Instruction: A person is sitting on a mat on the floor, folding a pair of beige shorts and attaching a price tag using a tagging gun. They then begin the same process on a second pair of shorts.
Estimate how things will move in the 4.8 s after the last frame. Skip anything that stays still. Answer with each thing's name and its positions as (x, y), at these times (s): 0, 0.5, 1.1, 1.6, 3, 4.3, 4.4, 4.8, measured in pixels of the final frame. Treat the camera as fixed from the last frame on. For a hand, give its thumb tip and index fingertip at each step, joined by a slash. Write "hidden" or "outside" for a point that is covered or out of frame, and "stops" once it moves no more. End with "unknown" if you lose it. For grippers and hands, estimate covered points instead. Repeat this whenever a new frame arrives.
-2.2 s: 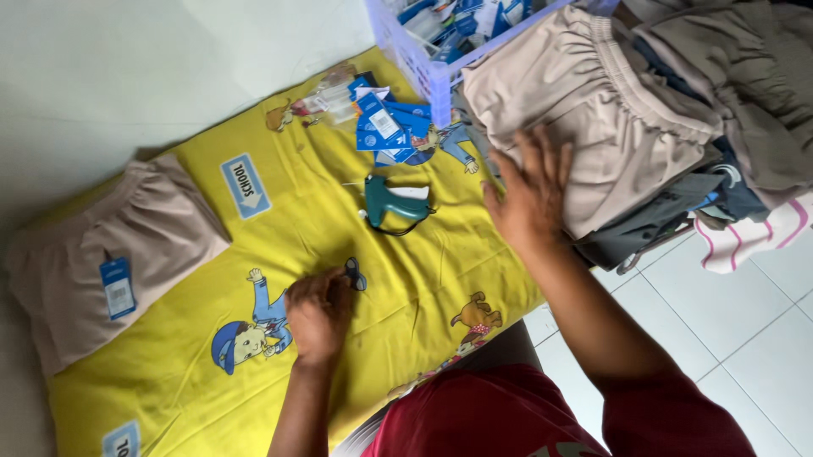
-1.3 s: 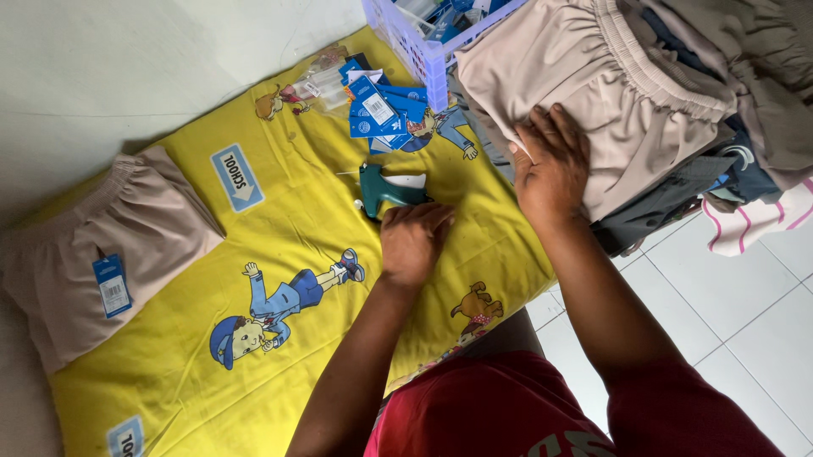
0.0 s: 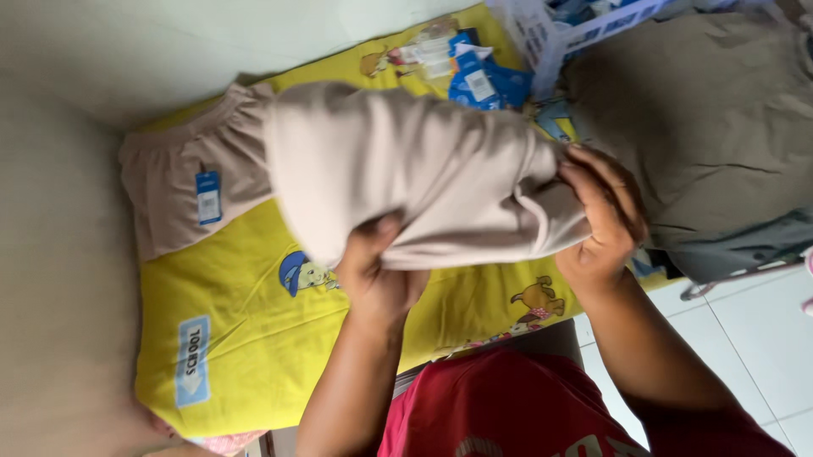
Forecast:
beige shorts: (426, 178) (248, 171) (351, 242) (371, 246) (345, 223) (364, 251) stops
left hand: (389, 233)/(406, 185) (223, 208)/(226, 194) (300, 299)/(298, 317) (305, 233)/(280, 228) (340, 229)/(300, 196) (367, 266)/(351, 231) (373, 262)/(342, 216) (375, 261)/(345, 218)
right hand: (567, 185)/(556, 165) (402, 133)/(371, 125) (445, 267)/(415, 265) (402, 197)/(387, 172) (351, 219)/(359, 168) (392, 263)/(380, 216) (386, 260)/(376, 213) (387, 258)/(379, 216)

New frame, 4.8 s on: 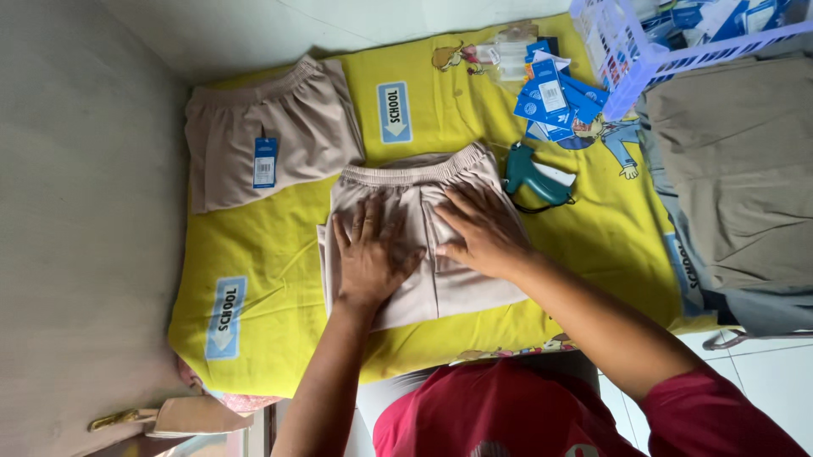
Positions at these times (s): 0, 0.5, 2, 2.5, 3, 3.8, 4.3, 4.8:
blue price tag with barcode: (550, 89) (548, 86) (517, 126) (440, 219) (453, 204) (456, 208) (461, 206) (466, 201)
left hand: (424, 253)/(402, 205) (423, 232)/(418, 226) (426, 221)/(427, 215) (434, 235)/(422, 219) (445, 241)/(436, 229) (441, 231)/(436, 225) (440, 226)/(435, 225) (442, 223)/(445, 218)
right hand: (437, 252)/(435, 210) (547, 110)/(559, 97) (530, 149)/(536, 137) (440, 238)/(454, 205) (452, 230)/(459, 204) (453, 232)/(459, 203) (460, 232)/(462, 205) (466, 227)/(464, 205)

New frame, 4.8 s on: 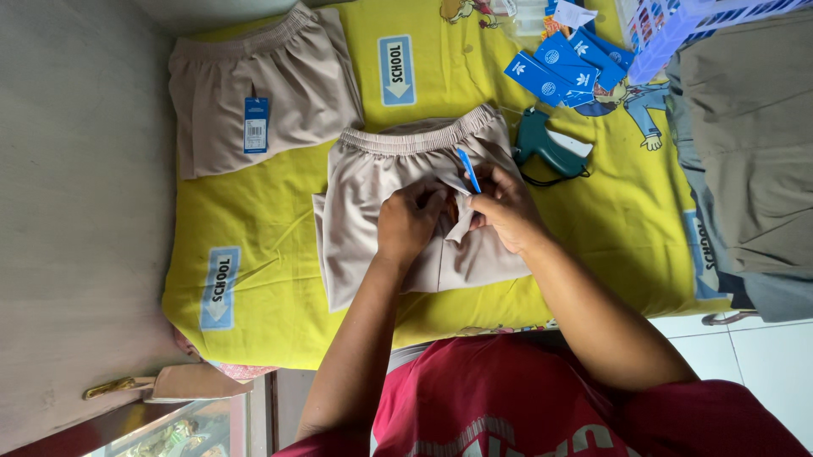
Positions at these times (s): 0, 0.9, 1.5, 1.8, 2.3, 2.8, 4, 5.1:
blue price tag with barcode: (469, 171) (478, 175) (479, 174) (478, 175) (480, 173) (462, 186) (474, 195) (460, 201)
left hand: (443, 194)/(446, 189) (452, 212)/(447, 201) (442, 190)/(432, 187) (445, 193)/(433, 187) (436, 181)/(432, 185) (434, 201)/(429, 183) (444, 194)/(445, 193) (437, 196)/(437, 195)
right hand: (468, 199)/(467, 175) (462, 191)/(465, 183) (466, 191)/(466, 183) (465, 191)/(467, 183) (467, 190)/(468, 182) (466, 198)/(470, 179) (477, 190)/(481, 194) (470, 197)/(474, 200)

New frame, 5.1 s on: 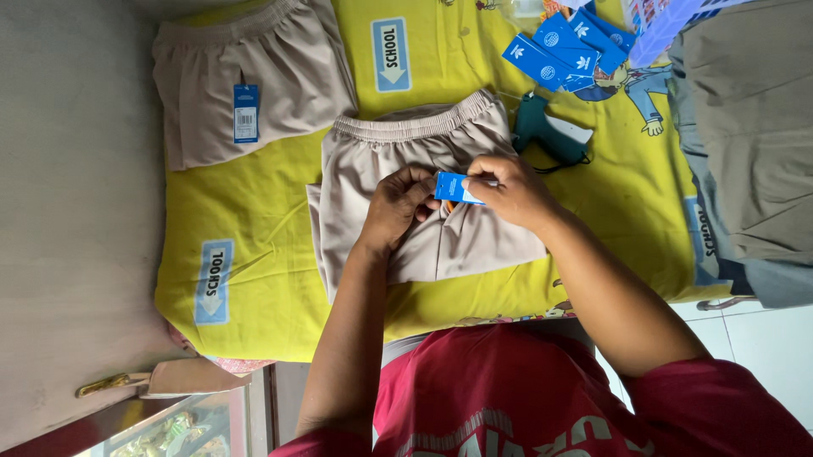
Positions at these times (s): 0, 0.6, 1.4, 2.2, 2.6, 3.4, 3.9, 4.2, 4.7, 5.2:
green tagging gun: (549, 129) (549, 129) (549, 129) (557, 118) (473, 209) (469, 209) stops
left hand: (436, 184)/(436, 183) (437, 185)/(438, 186) (448, 195)/(443, 183) (438, 190)/(436, 179) (438, 189)/(436, 177) (436, 189)/(435, 178) (435, 194)/(436, 182) (443, 203)/(443, 184) (446, 211)/(449, 184) (437, 218)/(449, 181)
right hand: (470, 185)/(474, 187) (447, 177)/(453, 171) (447, 180)/(468, 179) (564, 150)/(568, 106) (489, 207)/(473, 187) (482, 205)/(474, 190) (476, 201)/(468, 188) stops

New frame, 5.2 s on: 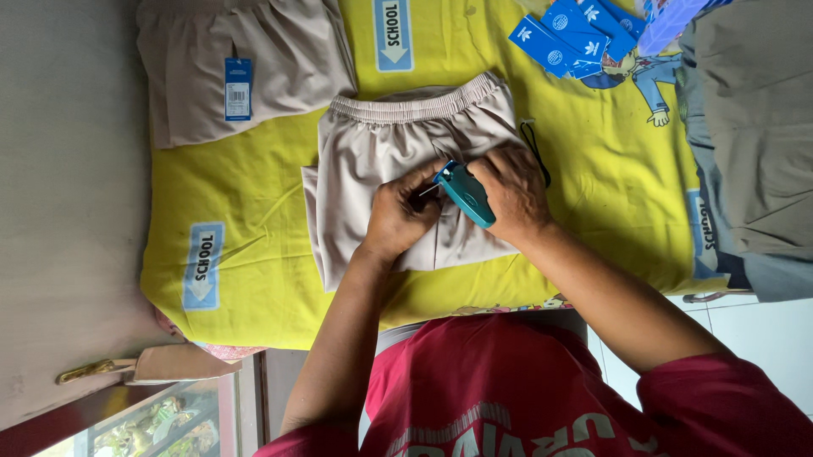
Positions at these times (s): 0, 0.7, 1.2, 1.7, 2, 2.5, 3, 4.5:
blue price tag with barcode: (448, 169) (447, 172) (446, 174) (453, 178) (464, 181) stops
green tagging gun: (466, 194) (467, 200) (468, 197) (490, 201) (509, 180) (513, 170) (577, 121) (586, 132)
left hand: (438, 204)/(451, 166) (441, 204)/(455, 170) (440, 195)/(447, 166) (437, 185)/(444, 163) (442, 187)/(438, 158) (449, 194)/(439, 156) (352, 167)/(321, 143) (329, 153)/(330, 118)
right hand: (472, 191)/(471, 170) (476, 191)/(479, 182) (477, 187)/(475, 177) (500, 198)/(495, 182) (506, 184)/(514, 163) (503, 175)/(510, 156) (571, 150)/(617, 94) (473, 126)/(490, 87)

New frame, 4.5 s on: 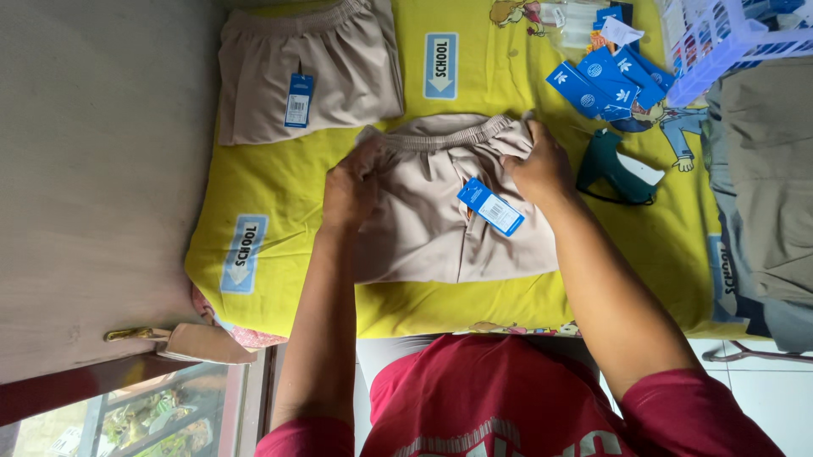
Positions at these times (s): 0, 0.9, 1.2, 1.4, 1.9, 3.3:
beige shorts: (451, 203) (313, 88) (309, 71) (300, 67) (308, 69) (305, 56)
blue price tag with barcode: (490, 207) (327, 86) (297, 34) outside stops
left hand: (375, 165)/(379, 135) (220, 91)/(225, 51) (229, 57)/(231, 27) (238, 45)/(230, 7) (302, 49)/(270, 7) (305, 55)/(269, 18)
right hand: (507, 156)/(526, 122) (387, 45)/(374, 14) (361, 28)/outside (345, 27)/outside (312, 48)/(328, 10) (326, 55)/(338, 7)

